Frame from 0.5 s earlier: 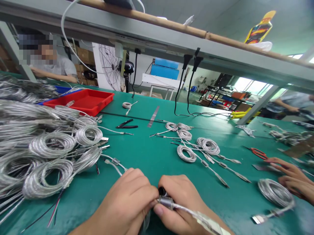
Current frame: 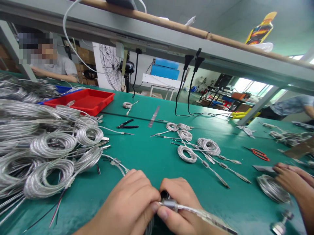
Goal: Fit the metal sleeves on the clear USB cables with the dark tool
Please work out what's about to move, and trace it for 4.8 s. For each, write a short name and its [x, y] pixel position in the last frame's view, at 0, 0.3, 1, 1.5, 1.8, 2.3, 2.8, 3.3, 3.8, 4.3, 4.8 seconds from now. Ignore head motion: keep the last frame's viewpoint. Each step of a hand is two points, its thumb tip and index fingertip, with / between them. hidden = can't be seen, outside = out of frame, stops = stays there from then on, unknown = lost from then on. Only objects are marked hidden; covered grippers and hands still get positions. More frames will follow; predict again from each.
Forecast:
dark cylindrical tool: [165, 195] [165, 190] [168, 189] [166, 190] [165, 193] [168, 195] [167, 196] [167, 197] [165, 196] [166, 179] [173, 197]
coiled clear USB cable: [168, 204] [168, 198] [167, 199] [166, 201] [167, 203] [167, 206] [168, 205] [167, 208] [167, 205] [167, 188] [173, 208]
left hand: [154, 198]/[155, 212] [150, 192]/[154, 207] [150, 193]/[151, 213] [151, 191]/[153, 210] [152, 195]/[153, 212] [149, 195]/[154, 213] [148, 196]/[153, 213] [150, 194]/[153, 214] [151, 196]/[152, 216] [150, 191]/[164, 179] [149, 199]/[160, 208]
right hand: [158, 211]/[165, 209] [159, 198]/[166, 205] [161, 201]/[164, 202] [157, 208]/[164, 202] [157, 200]/[163, 204] [155, 202]/[165, 206] [155, 200]/[163, 206] [155, 206]/[168, 207] [155, 205]/[171, 205] [158, 180]/[168, 192] [168, 211]/[172, 210]

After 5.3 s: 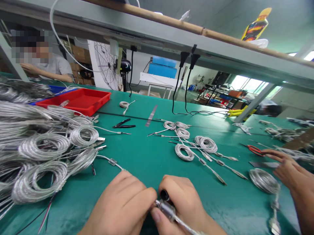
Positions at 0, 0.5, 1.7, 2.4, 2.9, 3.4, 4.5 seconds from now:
dark cylindrical tool: [164, 195] [163, 193] [167, 192] [168, 187] [164, 189] [161, 191] hidden
coiled clear USB cable: [165, 209] [165, 207] [161, 198] [172, 199] [162, 200] [167, 200] hidden
left hand: [145, 194]/[153, 207] [143, 196]/[151, 208] [142, 191]/[147, 207] [145, 188]/[155, 191] [147, 192]/[149, 209] [149, 198]/[154, 214] unknown
right hand: [150, 205]/[165, 207] [149, 203]/[163, 205] [270, 155]/[262, 177] [160, 186]/[163, 202] [151, 199]/[159, 203] [152, 200]/[161, 204] unknown

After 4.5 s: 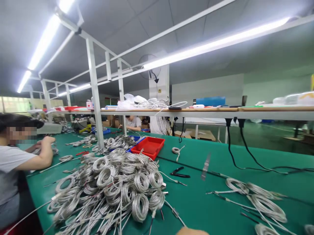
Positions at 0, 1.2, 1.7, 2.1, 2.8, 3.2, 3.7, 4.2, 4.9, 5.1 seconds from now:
coiled clear USB cable: [267, 230] [267, 230] outside outside [199, 214] outside outside outside outside outside

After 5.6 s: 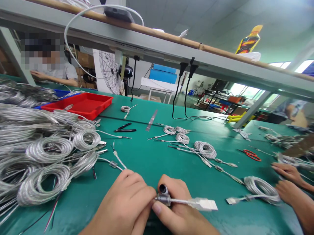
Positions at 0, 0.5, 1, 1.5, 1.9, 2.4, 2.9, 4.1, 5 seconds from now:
dark cylindrical tool: [163, 189] [165, 189] [162, 185] [163, 187] [164, 183] [166, 176] [163, 193] [163, 191] [168, 193]
coiled clear USB cable: [163, 198] [169, 201] [162, 193] [163, 195] [157, 193] [160, 189] [167, 205] [165, 201] [165, 201]
left hand: [147, 194]/[151, 210] [148, 191]/[150, 208] [146, 190]/[153, 201] [147, 191]/[155, 202] [147, 190]/[151, 202] [148, 189]/[154, 198] [149, 198]/[157, 211] [149, 196]/[157, 210] [150, 197]/[155, 214]
right hand: [151, 200]/[163, 203] [156, 189]/[164, 202] [154, 193]/[160, 200] [156, 194]/[160, 201] [154, 183]/[157, 190] [162, 171]/[161, 190] [148, 206]/[162, 207] [155, 207]/[157, 202] [157, 207]/[161, 202]

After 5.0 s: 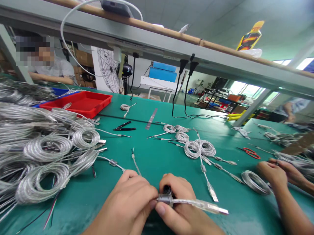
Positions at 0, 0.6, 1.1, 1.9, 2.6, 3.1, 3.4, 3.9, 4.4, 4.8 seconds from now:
dark cylindrical tool: [167, 190] [165, 187] [164, 188] [162, 189] [167, 188] [167, 190] [167, 187] [168, 188] [171, 188] [159, 183]
coiled clear USB cable: [165, 198] [165, 194] [160, 191] [165, 198] [164, 196] [163, 197] [163, 195] [172, 198] [162, 197] [162, 193]
left hand: [150, 195]/[154, 211] [150, 193]/[155, 202] [150, 188]/[155, 195] [148, 194]/[153, 209] [146, 192]/[149, 209] [149, 191]/[151, 208] [148, 193]/[150, 209] [146, 194]/[159, 186] [149, 193]/[153, 208] [147, 189]/[151, 204]
right hand: [157, 204]/[161, 200] [155, 189]/[161, 196] [160, 176]/[164, 195] [154, 196]/[161, 201] [156, 199]/[164, 197] [159, 198]/[163, 200] [156, 201]/[161, 199] [158, 186]/[162, 196] [162, 197]/[161, 192] [152, 194]/[153, 194]

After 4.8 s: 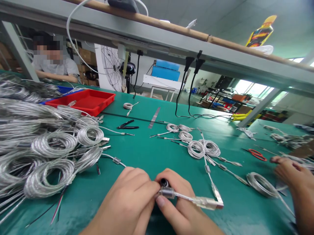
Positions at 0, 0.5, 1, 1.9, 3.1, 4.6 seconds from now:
dark cylindrical tool: [164, 183] [166, 188] [166, 191] [170, 188] [176, 171] [174, 190]
coiled clear USB cable: [167, 193] [168, 198] [170, 200] [167, 196] [164, 175] [166, 198]
left hand: [152, 188]/[156, 203] [151, 193]/[154, 210] [152, 196]/[155, 215] [153, 192]/[154, 210] [148, 186]/[160, 176] [155, 192]/[158, 207]
right hand: [157, 194]/[158, 193] [156, 195]/[162, 198] [157, 198]/[165, 205] [164, 198]/[166, 199] [165, 168]/[171, 186] [167, 205]/[167, 200]

